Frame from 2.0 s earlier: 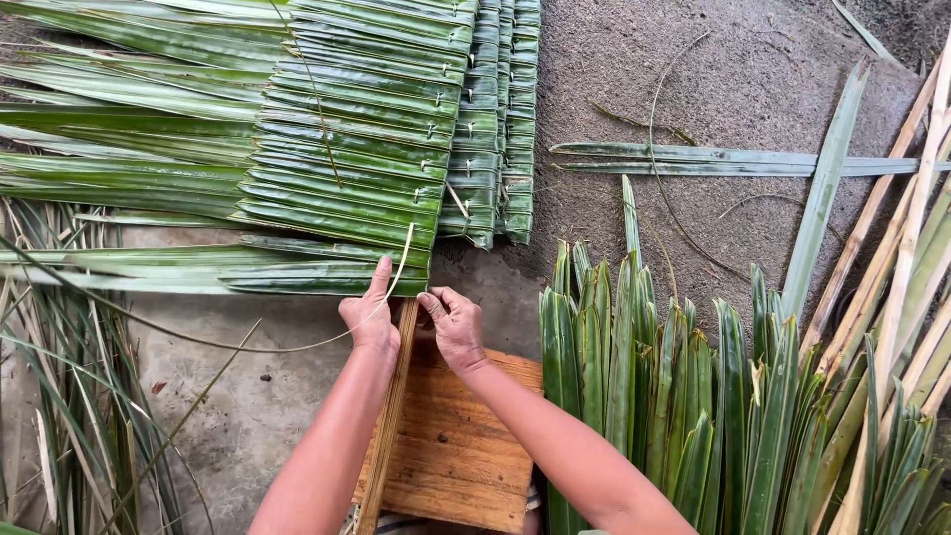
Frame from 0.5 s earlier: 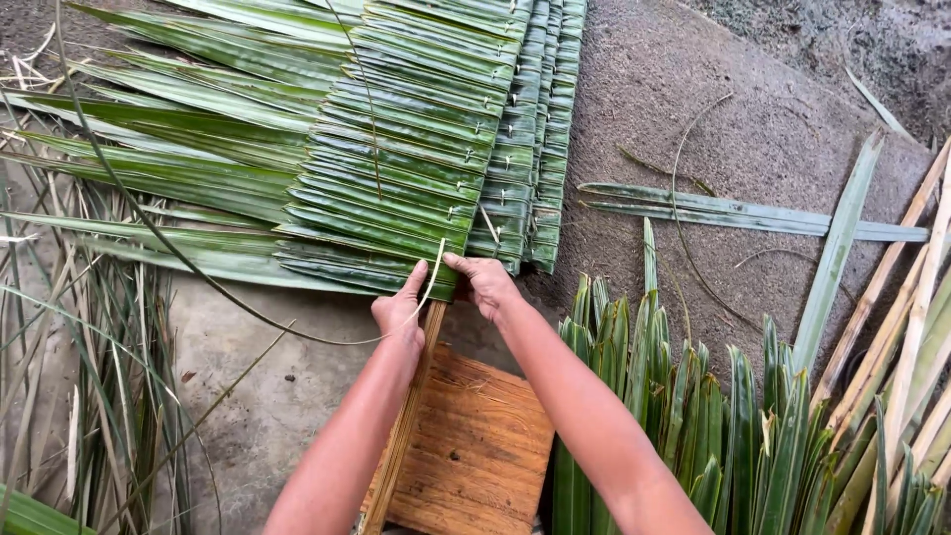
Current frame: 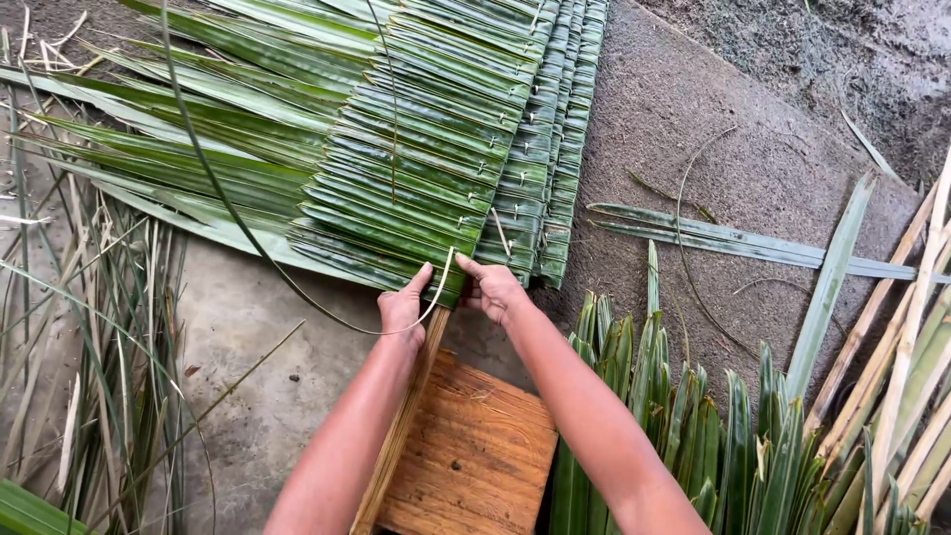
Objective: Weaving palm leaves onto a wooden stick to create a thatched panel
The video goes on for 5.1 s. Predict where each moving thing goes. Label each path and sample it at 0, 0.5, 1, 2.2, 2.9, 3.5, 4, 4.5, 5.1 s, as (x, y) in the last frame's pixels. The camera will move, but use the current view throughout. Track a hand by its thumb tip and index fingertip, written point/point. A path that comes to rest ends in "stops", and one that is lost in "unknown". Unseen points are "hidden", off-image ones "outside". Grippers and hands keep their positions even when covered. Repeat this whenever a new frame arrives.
stitched palm-leaf panel on a wooden stick: (409, 141) (400, 151) (405, 150) (391, 140) (391, 146) (389, 151) (391, 148) (394, 142) (390, 139)
long thin binding strip: (245, 230) (178, 349) (404, 355) (254, 380) (301, 205) (368, 460) (358, 465) (343, 477) (377, 451)
left hand: (438, 260)/(421, 269) (415, 288)/(401, 295) (419, 287)/(411, 298) (423, 283)/(406, 295) stops
right hand: (456, 256)/(457, 270) (444, 282)/(446, 285) (436, 287)/(440, 289) (385, 228)/(386, 214) (454, 249)/(458, 243) (432, 280)/(433, 286) (431, 280)/(433, 287) (428, 282)/(433, 292) (417, 274)/(429, 280)

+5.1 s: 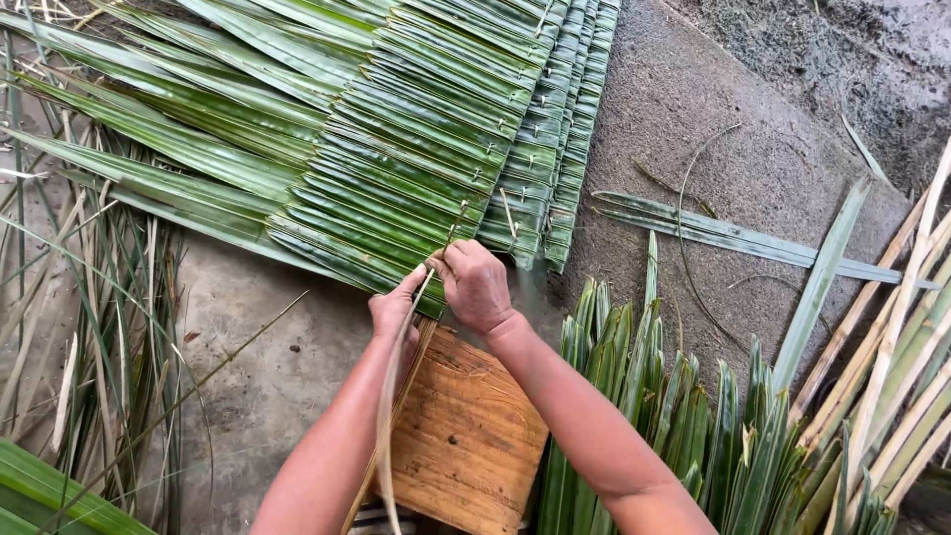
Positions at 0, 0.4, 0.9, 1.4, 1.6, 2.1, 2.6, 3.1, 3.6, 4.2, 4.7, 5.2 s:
stitched palm-leaf panel on a wooden stick: (404, 126) (419, 130) (437, 130) (432, 135) (429, 136) (431, 137) (432, 136) (428, 138) (427, 138) (410, 127) (425, 107) (410, 106)
long thin binding strip: (385, 431) (346, 342) (321, 407) (331, 418) (285, 360) (333, 434) (286, 359) (358, 386) (383, 413) (411, 341) (411, 418) (392, 374)
left hand: (428, 266)/(409, 279) (428, 255)/(408, 270) (448, 241)/(412, 268) (444, 242)/(420, 270) (443, 243)/(421, 269) (435, 247)/(421, 269) (443, 248)/(424, 277) (438, 261)/(421, 284) (440, 266)/(420, 272) (421, 268)/(408, 279) (420, 280)/(416, 288) (409, 267)/(399, 287)
right hand: (428, 260)/(439, 267) (469, 282)/(466, 271) (446, 307)/(450, 307) (437, 273)/(431, 278) (439, 271)/(430, 275) (442, 277)/(443, 285) (434, 278)/(438, 288) (431, 280)/(437, 289) (437, 286)/(439, 292) (433, 299)/(428, 304) (441, 511)/(432, 496) outside

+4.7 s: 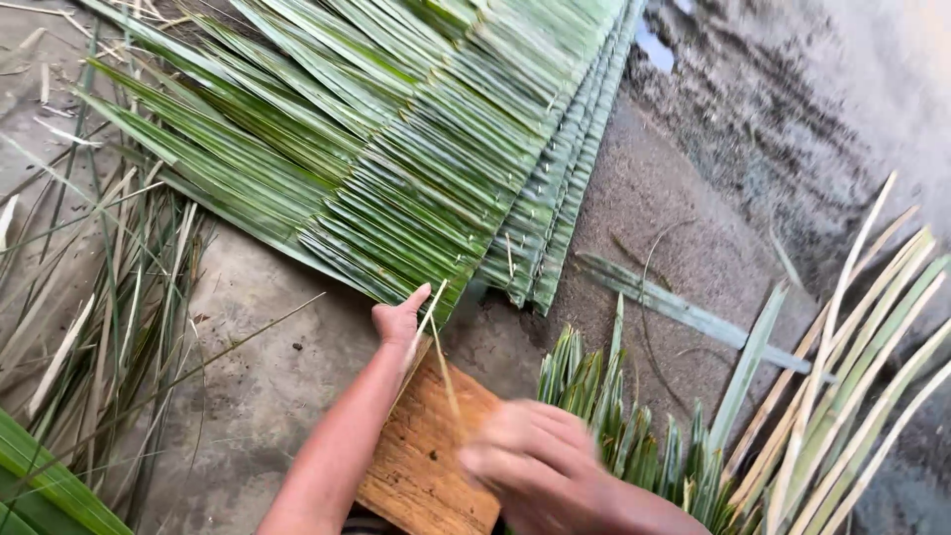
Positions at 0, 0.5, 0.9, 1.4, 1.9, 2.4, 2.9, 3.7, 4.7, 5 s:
stitched palm-leaf panel on a wooden stick: (453, 134) (414, 132) (399, 124) (394, 128) (406, 133) (435, 144) (475, 141) (470, 145) (605, 284) (605, 284)
long thin binding strip: (449, 386) (411, 357) (428, 314) (462, 327) (472, 278) (493, 204) (510, 226) (430, 396) (510, 377) (510, 377)
left hand: (422, 289)/(416, 297) (414, 275)/(396, 296) (402, 258)/(384, 270) (398, 258)/(383, 278) (396, 263)/(376, 283) (424, 272)/(404, 277) (421, 276)/(411, 277) (425, 276)/(415, 273) (203, 371)/(221, 349) (568, 498)/(608, 453)
right hand: (470, 474)/(465, 456) (909, 108)/(892, 77) (384, 219)/(384, 208) (383, 247)/(383, 241) (400, 226)/(402, 208) (432, 304)/(431, 296) (445, 359)/(449, 361) (371, 430)/(394, 486) (643, 470)/(652, 449) outside/(584, 525)

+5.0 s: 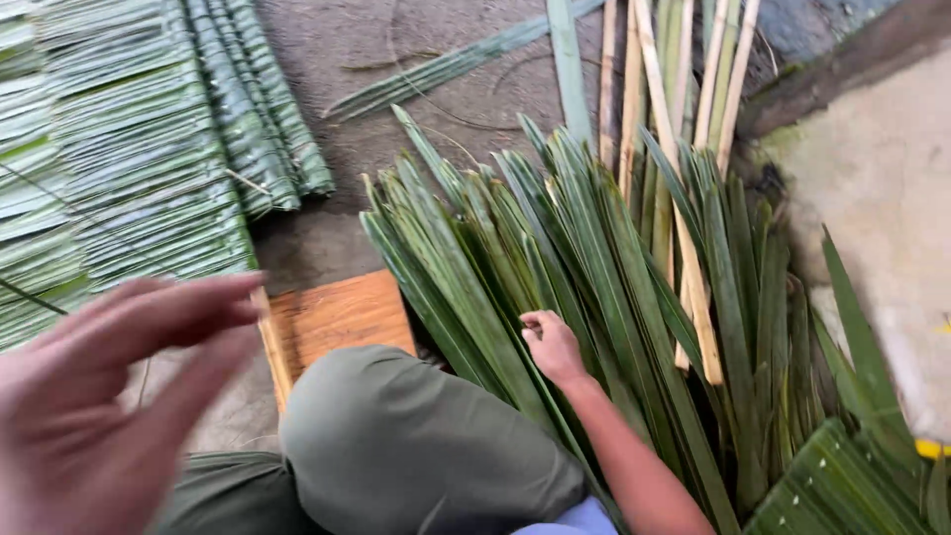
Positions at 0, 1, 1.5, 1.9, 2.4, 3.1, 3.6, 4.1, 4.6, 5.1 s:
left hand: (231, 358)/(233, 295) (371, 304)/(369, 290) (369, 302)/(367, 289) (369, 309)/(365, 294) (368, 315)/(364, 299) (369, 316)/(359, 299) (356, 320)/(349, 302) (356, 322)/(351, 314) (358, 321)/(352, 313) (356, 316)/(350, 306)
right hand: (530, 337)/(525, 325) (554, 324)/(563, 293) (539, 327)/(575, 282) (587, 323)/(582, 291) (549, 300)/(557, 285) (502, 325)/(488, 324) (485, 281)/(485, 270) (474, 290)/(499, 242) (477, 293)/(502, 257) (488, 314)/(510, 281)

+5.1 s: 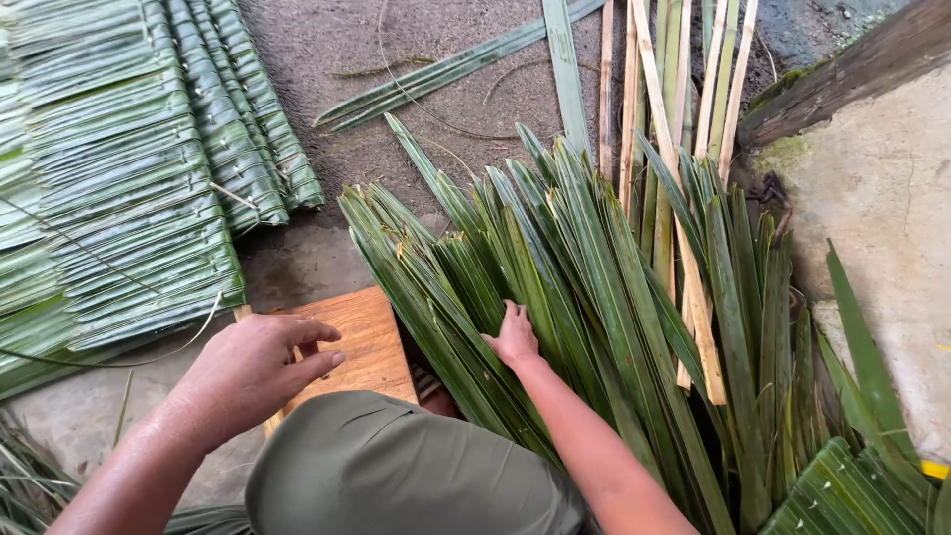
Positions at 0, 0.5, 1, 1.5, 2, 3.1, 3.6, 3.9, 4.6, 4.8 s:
long green palm leaf: hidden (518, 278) (538, 235) (852, 120) (545, 321) (552, 353) (501, 328) (398, 314) (391, 331) (395, 330)
left hand: (333, 357)/(327, 344) (311, 356)/(312, 338) (310, 351)/(313, 332) (302, 349)/(303, 330) (303, 357)/(310, 339) (320, 346)/(317, 330) (358, 295)/(344, 268) (354, 249)/(335, 248) (336, 258)/(312, 266) (340, 260)/(315, 266)
right hand: (485, 334)/(507, 298) (503, 308)/(507, 301) (531, 250)/(546, 230) (555, 76)/(544, 45) (487, 287)/(504, 234) (472, 332)/(486, 305) (444, 284)/(446, 282) (404, 284)/(402, 275) (479, 304)/(480, 295) (486, 292)/(490, 283)

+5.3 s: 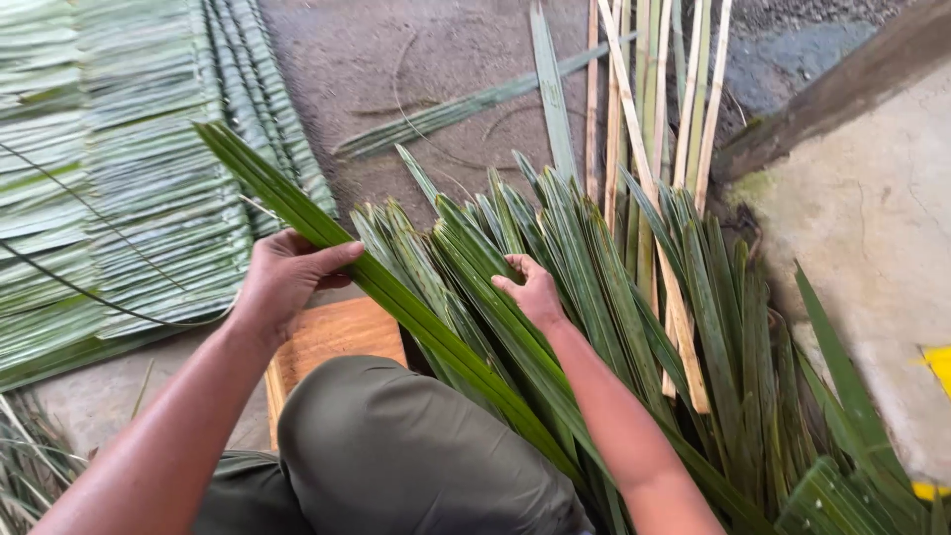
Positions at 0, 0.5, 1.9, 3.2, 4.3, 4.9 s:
long green palm leaf: (409, 312) (422, 309) (414, 268) (382, 240) (371, 251) (358, 250)
long green palm leaf: (535, 342) (499, 276) (445, 265) (407, 212) (394, 243) (377, 244)
left hand: (361, 249)/(340, 244) (377, 241)/(363, 230) (364, 195)/(358, 194) (340, 170)/(349, 174) (345, 174)/(328, 164) (344, 177)/(320, 174)
right hand: (490, 280)/(499, 261) (432, 236)/(434, 236) (430, 241)/(426, 229) (421, 208)/(417, 174) (361, 225)/(366, 207) (349, 228)/(358, 211)

